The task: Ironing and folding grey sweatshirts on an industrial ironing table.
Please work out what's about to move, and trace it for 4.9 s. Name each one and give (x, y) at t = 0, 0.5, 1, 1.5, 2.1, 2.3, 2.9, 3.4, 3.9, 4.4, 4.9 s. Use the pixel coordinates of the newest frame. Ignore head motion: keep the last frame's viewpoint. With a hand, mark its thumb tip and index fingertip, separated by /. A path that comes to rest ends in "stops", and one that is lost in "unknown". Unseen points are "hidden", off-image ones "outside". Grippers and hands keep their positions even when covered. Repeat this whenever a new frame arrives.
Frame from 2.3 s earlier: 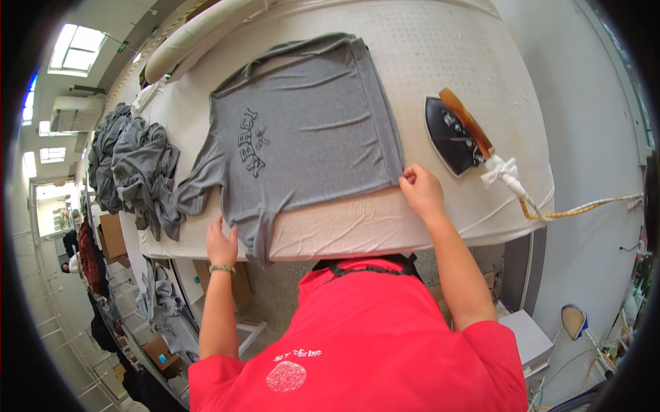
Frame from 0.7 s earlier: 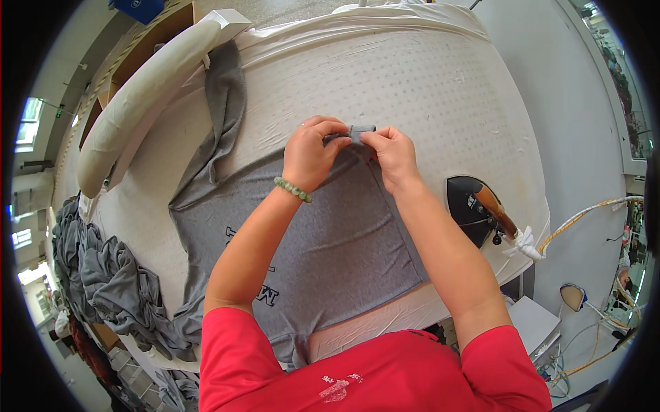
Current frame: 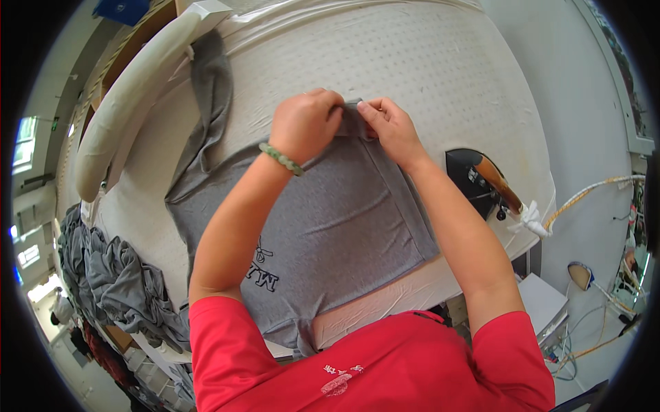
grey MERCI hooded sweatshirt: (309, 221) (322, 227) (345, 259) (345, 285) (324, 228) (318, 220) (305, 213) (312, 221) (314, 219) (306, 224) (307, 244)
left hand: (338, 110)/(337, 107) (320, 82)/(320, 74) (251, 56)/(258, 46) (230, 41)/(244, 30) (342, 89)/(340, 84) (342, 94)/(341, 84) (392, 160)/(374, 126) (396, 140)/(369, 109) (384, 175)/(370, 146) (410, 175)/(384, 145) (438, 251)/(435, 228)
right hand: (362, 109)/(365, 112) (411, 239)/(424, 226) (425, 324)/(431, 323) (436, 359)/(442, 351) (427, 265)/(434, 260) (402, 213)/(412, 207) (406, 156)/(400, 159) (439, 257)/(445, 244) (406, 199)/(407, 192) (423, 250)/(428, 251) (369, 243)/(369, 210)

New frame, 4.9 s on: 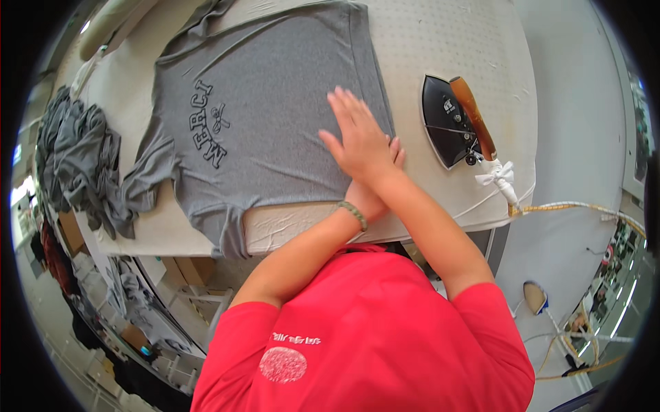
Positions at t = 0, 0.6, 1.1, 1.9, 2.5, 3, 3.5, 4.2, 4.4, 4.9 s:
grey MERCI hooded sweatshirt: (263, 118) (265, 120) (267, 111) (288, 116) (228, 142) (206, 161) (218, 143) (188, 126) (188, 126) (265, 105)
left hand: (396, 182)/(399, 154) (228, 254)/(221, 240) (269, 173)/(264, 157) (342, 8)/(341, 2) (94, 36)/(103, 31) unknown
right hand: (325, 133)/(334, 96) (350, 165)/(366, 124) (382, 191)/(392, 166) (379, 194)/(391, 190) (364, 230)/(372, 229) (348, 254)/(356, 254) (347, 242)/(350, 235) (343, 243)/(344, 243) (329, 257)/(334, 244) (353, 243)/(349, 237)

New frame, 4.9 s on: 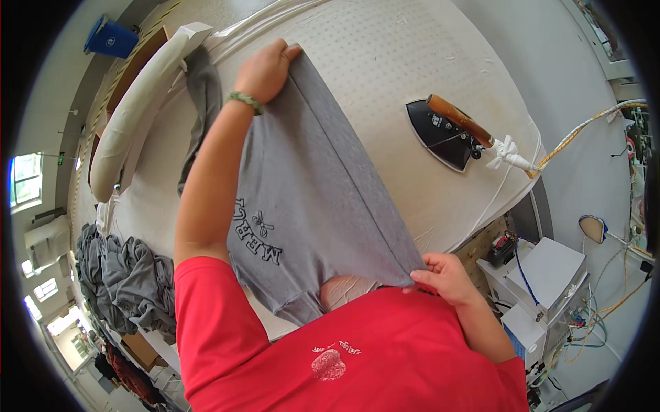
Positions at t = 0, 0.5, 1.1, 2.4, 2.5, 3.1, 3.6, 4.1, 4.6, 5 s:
grey MERCI hooded sweatshirt: (294, 201) (305, 192) (299, 189) (295, 203) (294, 205) (297, 201) (304, 211) stops
left hand: (296, 48)/(284, 57) (324, 64)/(309, 73) (325, 72)/(314, 66) (414, 200)/(397, 172) (422, 206)/(408, 179) (323, 291)/(315, 276) (351, 280)/(348, 272) (417, 227)/(416, 221) (415, 224)/(413, 224) (416, 233)/(415, 224)
right hand: (412, 274)/(407, 270) (423, 228)/(421, 228) (366, 139)/(370, 130) (387, 195)/(386, 163) (345, 174)/(343, 137) unknown

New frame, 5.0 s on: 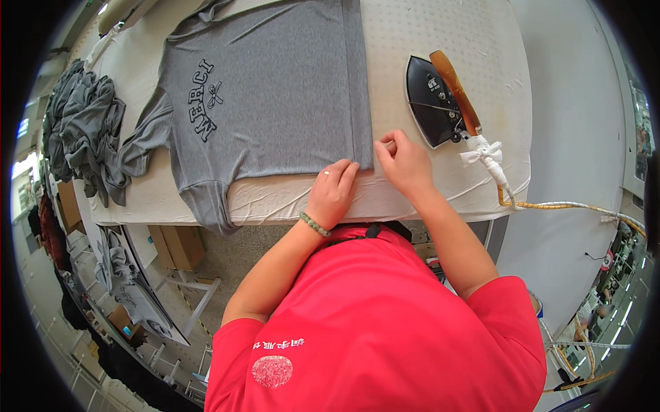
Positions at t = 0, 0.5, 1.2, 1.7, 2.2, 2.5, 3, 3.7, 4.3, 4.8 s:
grey MERCI hooded sweatshirt: (258, 95) (254, 97) (254, 96) (223, 94) (191, 118) (194, 123) (190, 122) (168, 126) (209, 102) (242, 91)
left hand: (353, 181)/(356, 169) (356, 185)/(360, 174) (200, 212)/(198, 218) (200, 181)/(198, 186) (191, 185)/(191, 193) (189, 189)/(191, 194) (182, 182)/(171, 170) (190, 189)/(172, 145) (154, 98)/(146, 90) (167, 79)/(163, 84)
right hand: (375, 149)/(386, 152) (367, 151)/(374, 140) (330, 131)/(338, 95) (173, 190)/(167, 192) (177, 131)/(176, 131) (182, 130)/(181, 131) (170, 140)/(167, 140) (105, 118)/(103, 112) (220, 35)/(210, 27) outside

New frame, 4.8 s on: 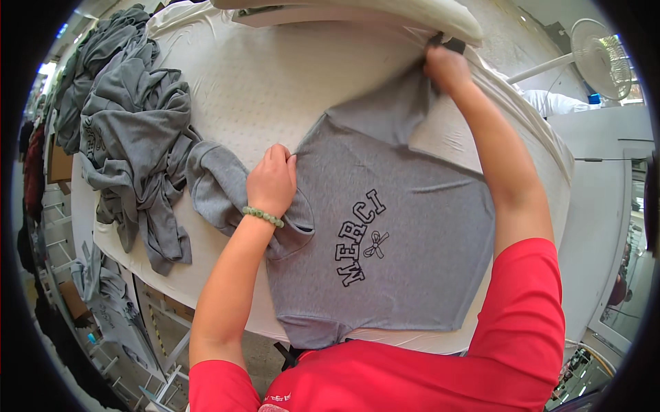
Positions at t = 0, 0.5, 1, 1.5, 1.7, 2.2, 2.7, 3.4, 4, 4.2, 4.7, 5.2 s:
grey MERCI hooded sweatshirt: (397, 242) (397, 246) (394, 247) (393, 247) (396, 246) (396, 246) (397, 247) (384, 260) (383, 279) (381, 265) (390, 267) (395, 265)
left hand: (294, 160)/(285, 161) (288, 172)/(284, 170) (295, 170)/(308, 148) (317, 128)/(314, 113) (317, 114)/(310, 108) (343, 132)/(341, 132) (316, 141)/(326, 130) (273, 314)/(277, 311) (287, 301)/(283, 301) (287, 301)/(276, 294) (278, 296)/(276, 263) (304, 309)/(302, 306)
right hand: (435, 74)/(427, 72) (334, 116)/(333, 117) (326, 112)/(320, 106) (411, 138)/(419, 130) (403, 138)/(411, 133) (390, 145)/(396, 145) (376, 155)/(372, 140) (301, 213)/(292, 191) (280, 240)/(282, 237) (277, 243)/(275, 239) (299, 284)/(287, 261) (353, 317)/(353, 311)

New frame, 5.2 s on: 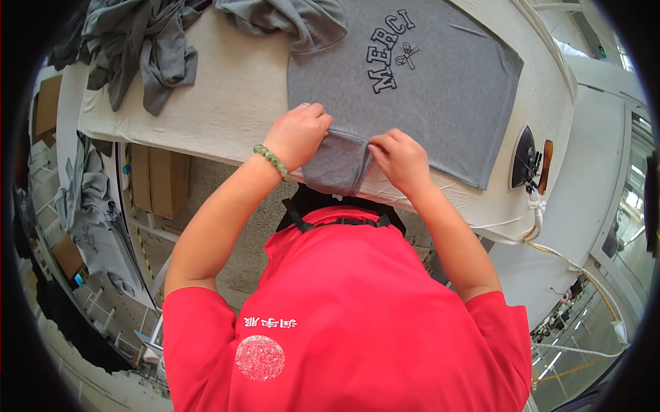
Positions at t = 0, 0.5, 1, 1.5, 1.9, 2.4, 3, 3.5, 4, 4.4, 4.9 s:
grey MERCI hooded sweatshirt: (428, 77) (430, 77) (423, 77) (426, 75) (423, 74) (430, 71) (400, 64) (422, 67) (427, 72) (427, 65) (427, 72)
black steam iron with wooden handle: (529, 160) (529, 160) (529, 160) (529, 160) (529, 160) (528, 152) (310, 91) (292, 132) (447, 148) (437, 130) (340, 121)
left hand: (322, 132)/(321, 127) (324, 129)/(320, 127) (336, 130)/(332, 126) (345, 133)/(337, 129) (350, 136)/(345, 131) (341, 130)/(330, 123) (310, 175)/(307, 180) (323, 192)/(322, 195) (298, 190)/(293, 190) (305, 117)/(291, 124) (297, 132)/(279, 132)
right hand: (378, 147)/(377, 141) (363, 140)/(367, 137) (356, 139)/(362, 135) (443, 173)/(448, 168) (531, 161)/(548, 154) (535, 144)/(538, 153) (315, 69)/(329, 54) (311, 118)/(316, 100) (456, 127)/(453, 114) (444, 109)/(441, 85) (352, 102)/(356, 87)

